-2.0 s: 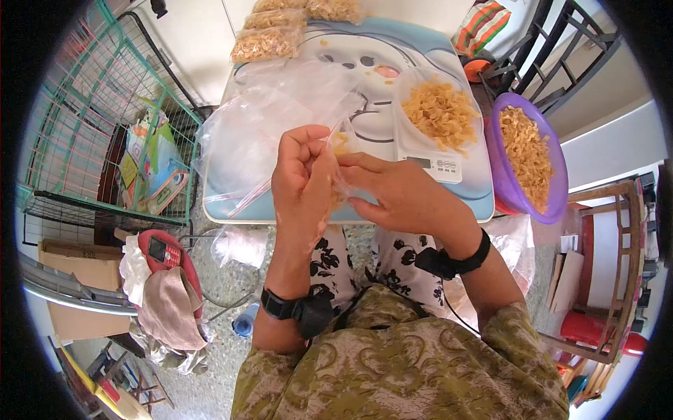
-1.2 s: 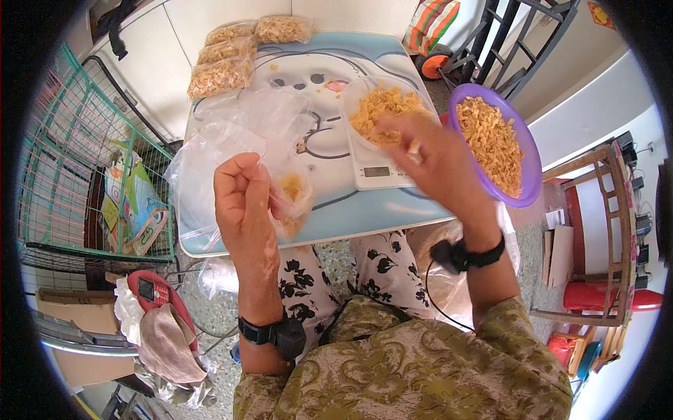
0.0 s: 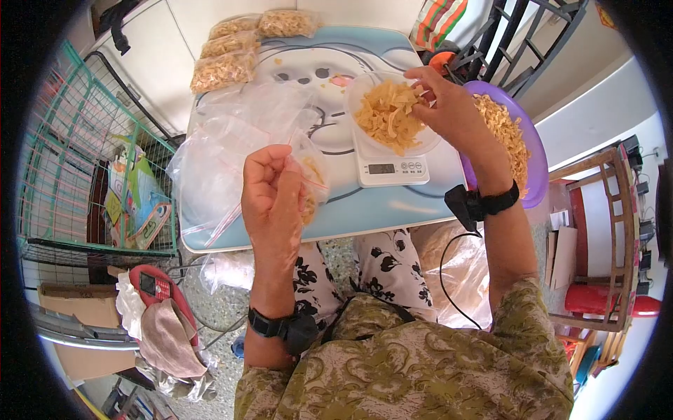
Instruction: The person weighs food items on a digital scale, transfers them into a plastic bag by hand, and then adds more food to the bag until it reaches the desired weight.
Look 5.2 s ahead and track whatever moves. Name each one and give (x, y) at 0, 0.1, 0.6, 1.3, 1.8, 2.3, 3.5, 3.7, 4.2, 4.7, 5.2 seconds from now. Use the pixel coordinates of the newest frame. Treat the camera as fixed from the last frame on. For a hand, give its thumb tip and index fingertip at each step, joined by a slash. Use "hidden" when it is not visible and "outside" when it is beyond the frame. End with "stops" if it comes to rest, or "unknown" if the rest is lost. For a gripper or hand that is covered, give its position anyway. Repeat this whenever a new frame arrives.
handful of dried yellow strips: hidden hidden hidden hidden hidden hidden hidden hidden (399, 117) (424, 86) (431, 73)
right hand: (414, 103)/(413, 85) (415, 106)/(412, 88) (409, 112)/(407, 81) (403, 127)/(398, 94) (396, 123)/(391, 107) (412, 93)/(410, 84) (405, 114)/(410, 84) (390, 125)/(399, 85) (402, 119)/(405, 96) (424, 86)/(419, 73) (443, 70)/(431, 58)

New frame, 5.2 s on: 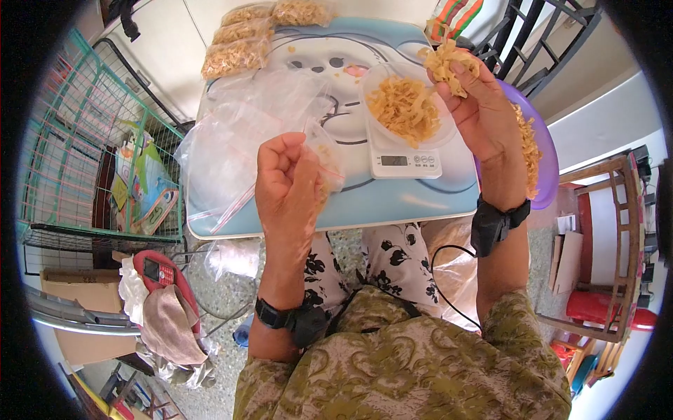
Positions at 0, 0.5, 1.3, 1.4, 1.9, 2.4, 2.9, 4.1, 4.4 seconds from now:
clear zip bag with food strips: (326, 171) (324, 173) (323, 180) (323, 180) (332, 181) (335, 180) (328, 183) (329, 183) (317, 183)
handful of dried yellow strips: (449, 66) (345, 126) (336, 141) (335, 142) (346, 154) (344, 135) (333, 143) (332, 159) (319, 159)
left hand: (311, 146)/(302, 134) (308, 151)/(295, 134) (306, 151)/(298, 129) (304, 149)/(296, 129) (315, 150)/(307, 131) (318, 146)/(310, 128) (311, 149)/(299, 129) (316, 149)/(306, 131) (295, 148)/(287, 135)
right hand: (461, 64)/(449, 51) (350, 133)/(351, 104) (337, 143)/(337, 124) (338, 144)/(337, 126) (354, 165)/(339, 142) (345, 137)/(341, 118) (338, 152)/(332, 132) (338, 178)/(342, 171) (324, 163)/(319, 153)

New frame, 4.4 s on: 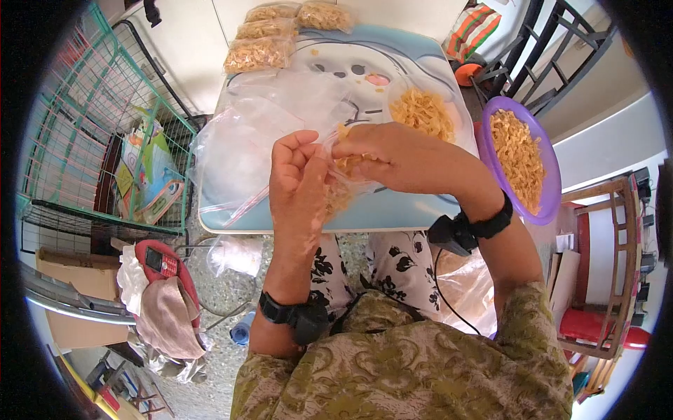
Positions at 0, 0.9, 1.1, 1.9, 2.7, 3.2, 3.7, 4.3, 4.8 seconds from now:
clear zip bag with food strips: (342, 184) (336, 183) (339, 184) (335, 197) (351, 170) (350, 162) (366, 162) (376, 160) (378, 162)
left hand: (324, 148)/(315, 135) (304, 156)/(301, 142) (314, 159)/(310, 141) (315, 157)/(306, 141) (320, 142)/(306, 127) (319, 134)/(325, 139) (336, 133)/(343, 137) (351, 138)/(354, 141) (355, 140)/(358, 143)
right hand: (352, 165)/(346, 155) (381, 140)/(374, 129) (360, 140)/(357, 127) (360, 184)/(346, 173) (378, 196)/(381, 185) (380, 192)/(375, 183) (438, 123)/(445, 88) (446, 111)/(449, 105) (445, 105)/(451, 98)

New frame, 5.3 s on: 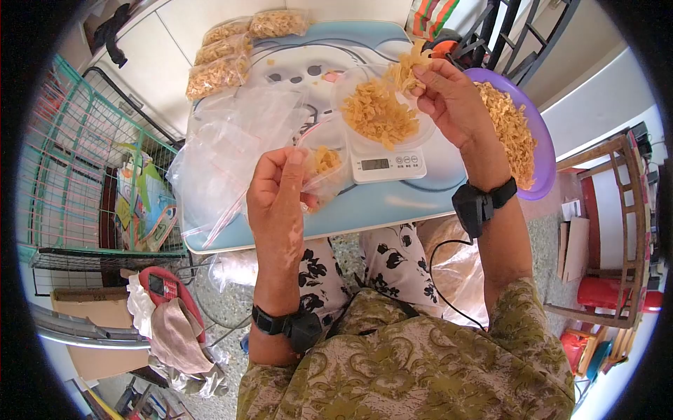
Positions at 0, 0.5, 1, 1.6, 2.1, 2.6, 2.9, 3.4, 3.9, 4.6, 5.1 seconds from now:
clear zip bag with food strips: (325, 170) (326, 171) (327, 170) (325, 178) (321, 192) (319, 190) (326, 194) (319, 192) (320, 195) (326, 179) (325, 177)
handful of dried yellow strips: (408, 71) (418, 60) (416, 62) (324, 150) (319, 174) (316, 178) hidden hidden hidden hidden hidden
left hand: (294, 149)/(304, 149) (295, 151)/(307, 151) (297, 152)/(306, 152) (296, 152)/(303, 151) (303, 156)/(306, 158) (297, 155)/(304, 158) (317, 163)/(321, 162) (301, 159)/(307, 161) (307, 166)/(312, 169) (300, 160)/(305, 162) (299, 160)/(306, 161)
right hand: (420, 67)/(420, 67) (432, 60)/(426, 63) (430, 64)/(428, 66) (341, 158)/(344, 145) (326, 183)/(326, 170) (331, 188)/(327, 178) (327, 185)/(328, 178) (334, 222)/(315, 188) (329, 212)/(317, 192) (391, 151)/(400, 135) (393, 155)/(396, 142)

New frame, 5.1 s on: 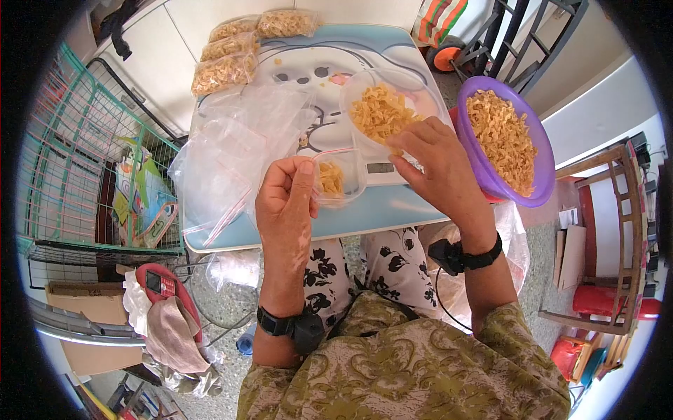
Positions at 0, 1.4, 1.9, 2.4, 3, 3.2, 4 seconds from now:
handful of dried yellow strips: hidden (383, 105) (405, 91) (418, 80) (406, 97) (378, 115) (329, 170)
right hand: (400, 159)/(404, 146) (382, 119)/(381, 95) (407, 96)/(412, 81) (428, 75)/(423, 68) (423, 94)/(411, 85) (407, 115)/(390, 102) (334, 176)/(326, 160)

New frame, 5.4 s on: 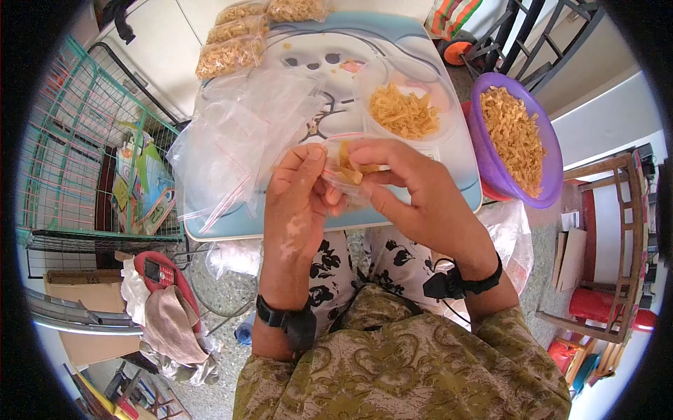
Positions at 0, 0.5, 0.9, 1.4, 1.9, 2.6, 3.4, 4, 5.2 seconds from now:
clear zip bag with food strips: (345, 175) (348, 191) (344, 190) (340, 170) (344, 166) (344, 163) (347, 167) (335, 175) (337, 166)
handful of dried yellow strips: hidden hidden hidden hidden (388, 106) (424, 78) (349, 136) (328, 146) hidden
left hand: (314, 146)/(325, 152) (335, 152)/(338, 154) (331, 151)/(335, 155) (306, 144)/(314, 148) (311, 143)/(318, 142) (315, 141)/(322, 140) (316, 143)/(325, 143) (308, 143)/(316, 144) (302, 144)/(309, 145)
right hand: (370, 185)/(361, 155) (365, 192)/(345, 176) (356, 215)/(351, 189) (414, 128)/(409, 103) (393, 120)/(386, 104) (421, 81)/(415, 73) (359, 142)/(357, 123) (336, 150)/(341, 143) (426, 111)/(421, 90)

